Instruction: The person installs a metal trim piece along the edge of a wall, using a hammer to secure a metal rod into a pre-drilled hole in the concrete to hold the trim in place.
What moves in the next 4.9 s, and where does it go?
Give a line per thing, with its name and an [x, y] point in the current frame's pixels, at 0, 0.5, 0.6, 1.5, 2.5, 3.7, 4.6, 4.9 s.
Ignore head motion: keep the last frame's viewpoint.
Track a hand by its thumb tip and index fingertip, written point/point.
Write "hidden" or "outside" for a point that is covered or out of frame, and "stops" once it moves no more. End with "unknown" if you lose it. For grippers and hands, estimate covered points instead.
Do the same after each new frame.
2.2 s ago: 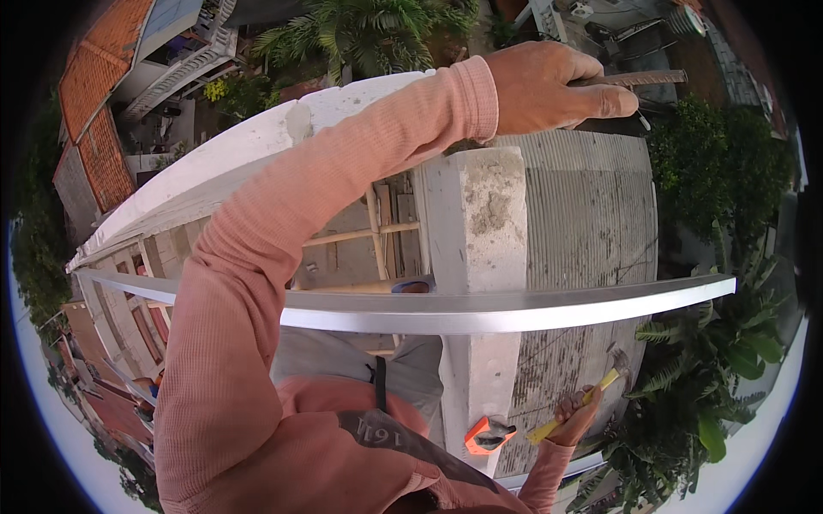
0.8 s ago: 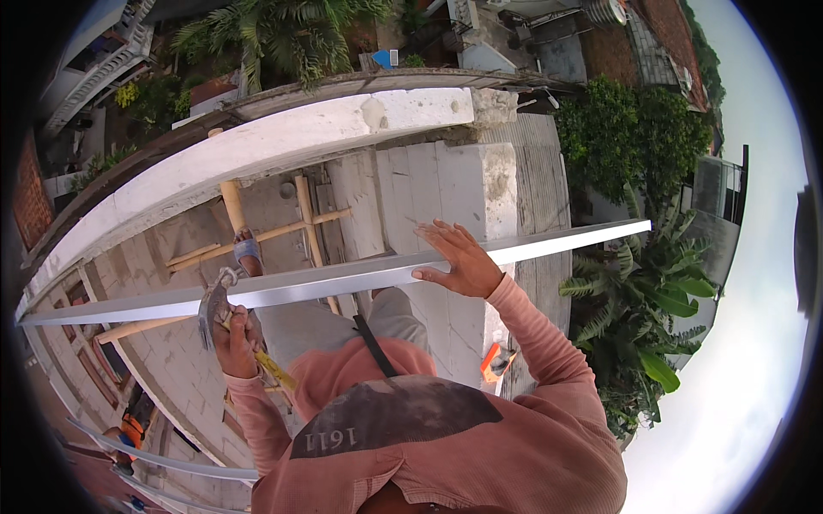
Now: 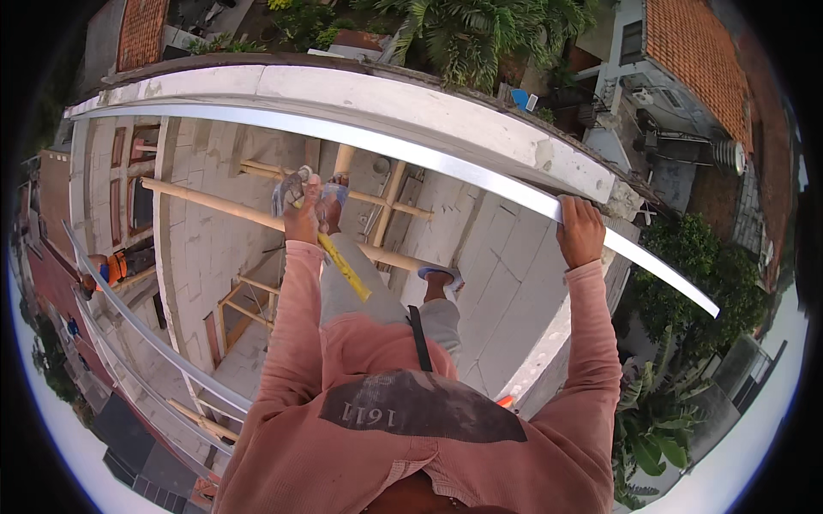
yellow-handled claw hammer: [321, 239] [387, 176] [389, 175] [404, 173] [393, 164] [348, 247] [466, 284] [552, 321]
short steel rod: hidden hidden hidden hidden hidden hidden [471, 212] [569, 311]
long silver metal trim: [392, 146] [464, 157] [467, 156] [485, 194] [491, 169] [472, 261] [567, 321] [567, 321]
left hand: [318, 175]/[316, 176] [366, 114]/[368, 119] [366, 114]/[369, 119] [374, 107]/[371, 119] [354, 102]/[362, 105] [308, 196]/[329, 192] [467, 266]/[481, 240] [570, 315]/[577, 303]
right hand: [569, 218]/[569, 205] [555, 207]/[559, 191] [544, 210]/[558, 190] [646, 246]/[634, 247] [642, 240]/[624, 252] [601, 317]/[594, 332] [452, 355]/[474, 322] [506, 363]/[516, 347]

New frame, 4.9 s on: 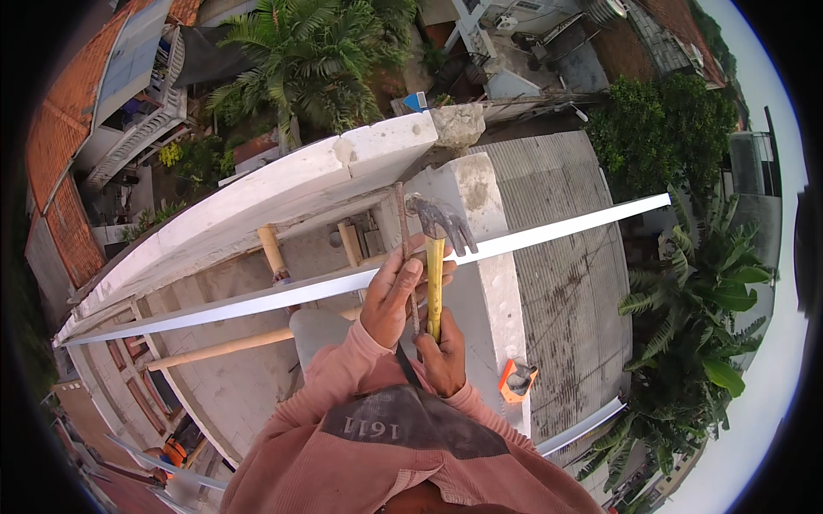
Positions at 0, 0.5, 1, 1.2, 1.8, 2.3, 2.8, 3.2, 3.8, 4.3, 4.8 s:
yellow-handled claw hammer: [436, 272] [551, 296] [571, 321] [574, 316] [574, 314] [578, 310] [586, 290] [549, 213] [548, 216] [540, 214] [555, 244]
short steel rod: [408, 257] [480, 195] [505, 181] [496, 164] [499, 163] [501, 163] [504, 151] [501, 147] [498, 150] [496, 143] [490, 158]
left hand: [404, 260]/[417, 243] [480, 210]/[472, 190] [497, 168]/[511, 172] [486, 151]/[500, 156] [554, 174]/[558, 179] [501, 155]/[504, 154] [498, 143]/[503, 141] [500, 139]/[503, 143] [499, 140]/[504, 145] [498, 139]/[500, 141] [488, 151]/[495, 154]
right hand: [418, 338]/[418, 319] [504, 341]/[510, 327] [531, 352]/[534, 338] [536, 348]/[538, 334] [542, 342]/[540, 330] [559, 332]/[540, 329] [570, 302]/[557, 290] [551, 224]/[537, 228] [546, 223]/[533, 233] [546, 224]/[534, 231] [535, 242]/[518, 246]

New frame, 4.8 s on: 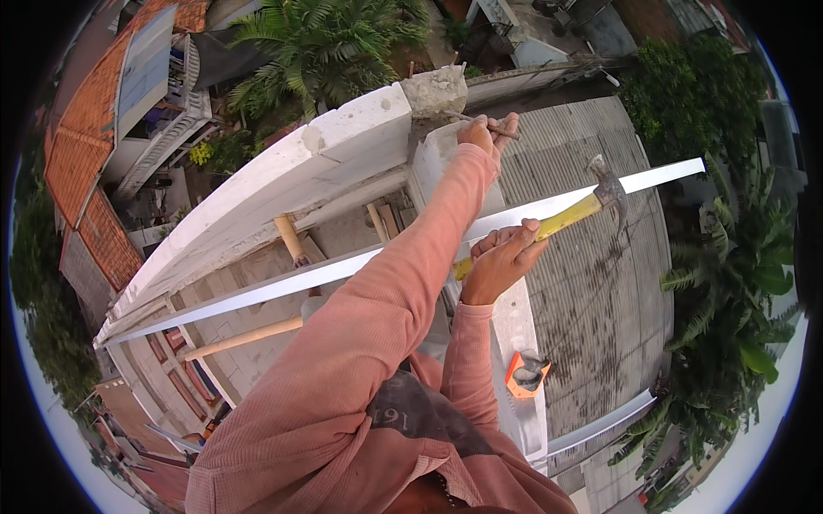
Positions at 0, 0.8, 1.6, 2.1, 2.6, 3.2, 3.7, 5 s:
yellow-handled claw hammer: [554, 222] [548, 215] [532, 194] [564, 222] [561, 213] [541, 218] [547, 241] [502, 204]
right hand: [528, 221]/[510, 226] [519, 217]/[504, 222] [511, 208]/[500, 220] [552, 231]/[535, 245] [538, 214]/[523, 225] [532, 224]/[516, 238] [520, 230]/[502, 238] [492, 215]/[486, 222]

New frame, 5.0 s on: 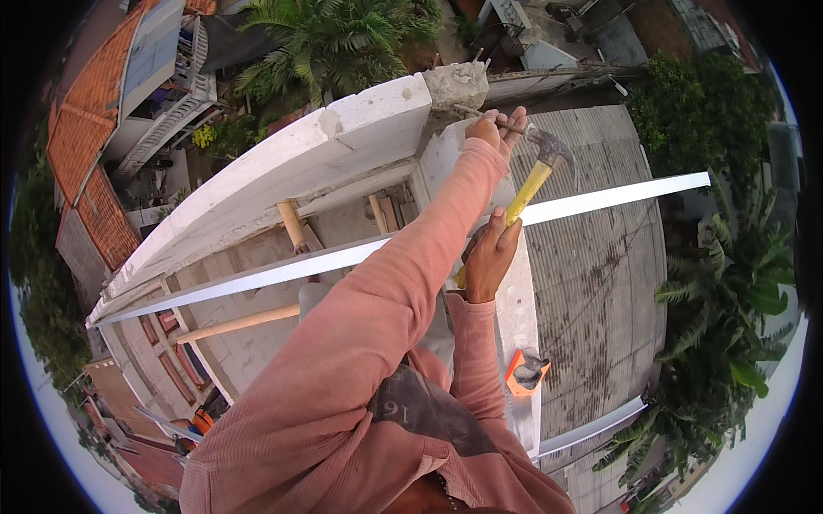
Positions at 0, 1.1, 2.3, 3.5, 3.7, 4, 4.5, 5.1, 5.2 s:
yellow-handled claw hammer: [519, 202] [547, 195] [599, 224] [543, 200] [540, 195] [544, 186] [555, 187] [550, 172] [558, 169]
short steel rod: [490, 120] [500, 99] [509, 119] [512, 120] [518, 120] [518, 114] [518, 110] [508, 107] [509, 106]
left hand: [494, 116]/[498, 118] [494, 96]/[502, 93] [510, 113]/[521, 118] [509, 112]/[516, 117] [511, 109]/[518, 115] [510, 108]/[519, 112] [509, 106]/[521, 106] [493, 109]/[518, 105] [491, 107]/[517, 103]
right hand: [510, 212]/[502, 218] [538, 202]/[524, 217] [592, 227]/[571, 246] [537, 207]/[522, 219] [538, 198]/[524, 210] [542, 188]/[527, 203] [543, 183]/[532, 196] [546, 177]/[540, 194] [555, 177]/[545, 194]

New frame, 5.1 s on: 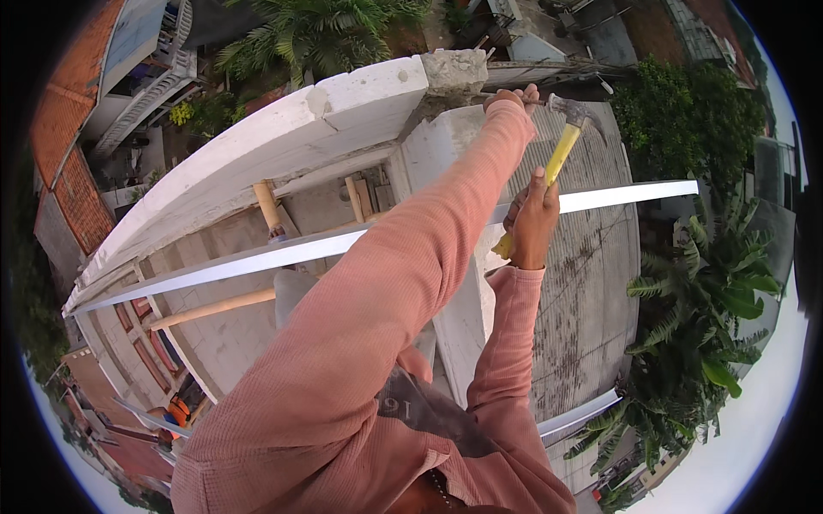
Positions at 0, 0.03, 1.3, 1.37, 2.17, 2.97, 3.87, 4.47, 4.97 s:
yellow-handled claw hammer: [552, 171] [561, 170] [593, 244] [593, 243] [529, 214] [580, 223] [573, 184] [598, 180] [589, 165]
short steel rod: [508, 99] [509, 98] [522, 125] [521, 122] [521, 120] [507, 107] [516, 107] [517, 100] [517, 96]
left hand: [492, 99]/[519, 98] [490, 97]/[518, 96] [520, 116]/[533, 123] [519, 114]/[531, 120] [518, 112]/[526, 119] [509, 104]/[524, 107] [509, 103]/[518, 103] [493, 101]/[523, 96] [497, 90]/[525, 84]
right hand: [548, 176]/[538, 192] [557, 177]/[544, 193] [592, 246]/[571, 260] [590, 244]/[569, 259] [529, 224]/[511, 231] [572, 225]/[551, 241] [555, 183]/[542, 200] [579, 177]/[563, 192] [571, 164]/[558, 183]

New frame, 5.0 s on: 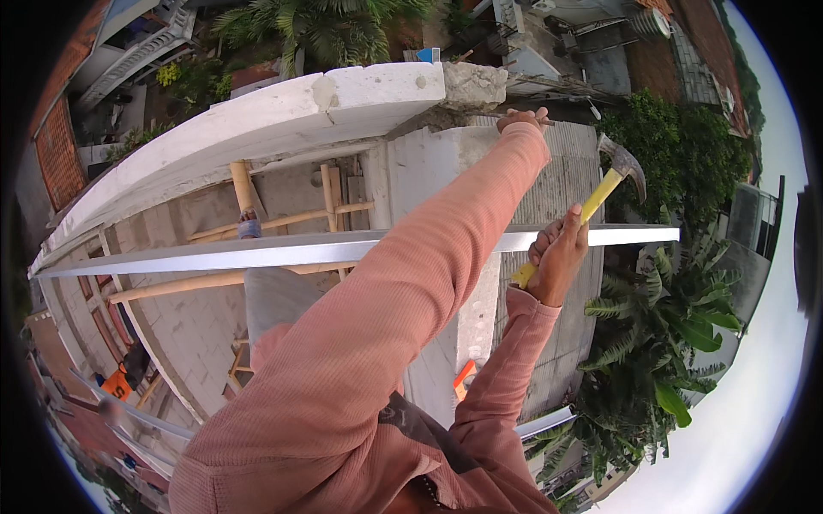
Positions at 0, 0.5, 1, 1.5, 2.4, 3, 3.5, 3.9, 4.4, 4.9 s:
yellow-handled claw hammer: [589, 207] [589, 229] [375, 241] [265, 304] [261, 314] [235, 310] [238, 312] [246, 276] [243, 215] [283, 110]
short steel rod: [521, 118] [533, 141] [375, 212] [254, 229] [252, 241] [221, 231] [223, 227] [230, 196] [231, 135] [316, 53]
long silver metal trim: [339, 248] [339, 248] [339, 248] [339, 248] [339, 248] [319, 209] [320, 131] [322, 138] [339, 134] [348, 133]
left hand: [502, 109]/[531, 108] [516, 127]/[524, 128] [403, 215]/[396, 196] [277, 282]/[273, 266] [268, 293]/[267, 274] [243, 287]/[240, 270] [245, 289]/[242, 273] [251, 250]/[248, 235] [249, 180]/[245, 172] [297, 96]/[286, 72]
right hand: [572, 203]/[555, 218] [589, 233]/[565, 245] [419, 285]/[420, 273] [495, 122]/[483, 126] [425, 142]/[435, 125] [427, 200]/[423, 190] [421, 125]/[417, 111] [437, 144]/[465, 105] [459, 95]/[511, 80] [527, 80]/[554, 76]

